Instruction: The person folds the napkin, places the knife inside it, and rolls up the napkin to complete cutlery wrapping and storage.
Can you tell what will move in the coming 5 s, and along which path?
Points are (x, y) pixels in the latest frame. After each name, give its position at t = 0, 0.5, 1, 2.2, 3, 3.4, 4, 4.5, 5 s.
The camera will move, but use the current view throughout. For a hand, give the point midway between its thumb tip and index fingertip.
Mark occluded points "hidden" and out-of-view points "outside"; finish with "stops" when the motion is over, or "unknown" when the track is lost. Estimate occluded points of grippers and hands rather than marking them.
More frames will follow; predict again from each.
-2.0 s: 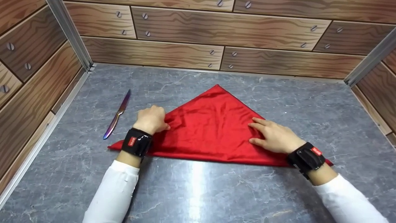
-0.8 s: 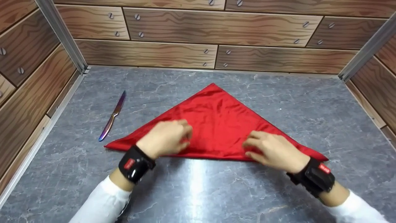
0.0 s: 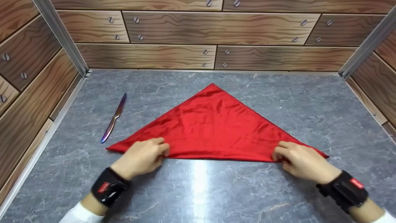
iridescent table knife: (115, 118) (115, 118) (115, 118) (113, 120) (125, 110) (165, 112) (212, 134) (217, 145) (216, 146)
left hand: (170, 159) (133, 154) (127, 153) (116, 133) (129, 119) (165, 120) (209, 138) (214, 147) (206, 146)
right hand: (284, 164) (308, 162) (305, 158) (283, 162) (278, 160) (276, 160) (258, 149) (246, 149) (246, 149)

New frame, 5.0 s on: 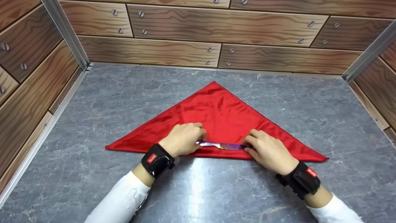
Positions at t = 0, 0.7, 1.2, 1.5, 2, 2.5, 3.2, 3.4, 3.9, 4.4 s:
left hand: (208, 145) (205, 146) (178, 123) (156, 128) (155, 132) (155, 132) (175, 123) (191, 122) (222, 133) (188, 133)
right hand: (248, 150) (248, 149) (254, 144) (257, 146) (256, 150) (253, 149) (257, 148) (257, 148) (255, 148) (240, 152)

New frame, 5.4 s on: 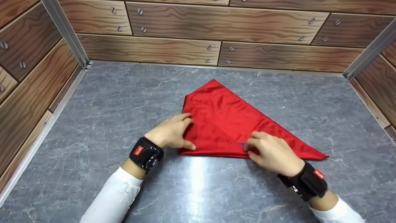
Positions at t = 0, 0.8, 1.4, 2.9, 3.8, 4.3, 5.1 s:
left hand: (200, 136) (195, 137) (186, 143) (189, 144) (198, 148) (195, 148) (194, 147)
right hand: (251, 155) (265, 140) (291, 139) (236, 141) (250, 137) (251, 138) (246, 150)

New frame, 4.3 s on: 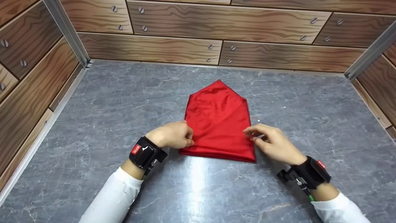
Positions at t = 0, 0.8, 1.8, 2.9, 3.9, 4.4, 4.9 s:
left hand: (196, 148) (195, 146) (201, 155) (200, 147) (203, 140) (203, 143) (201, 144)
right hand: (252, 138) (247, 150) (243, 160) (247, 152) (245, 151) (246, 148) (250, 145)

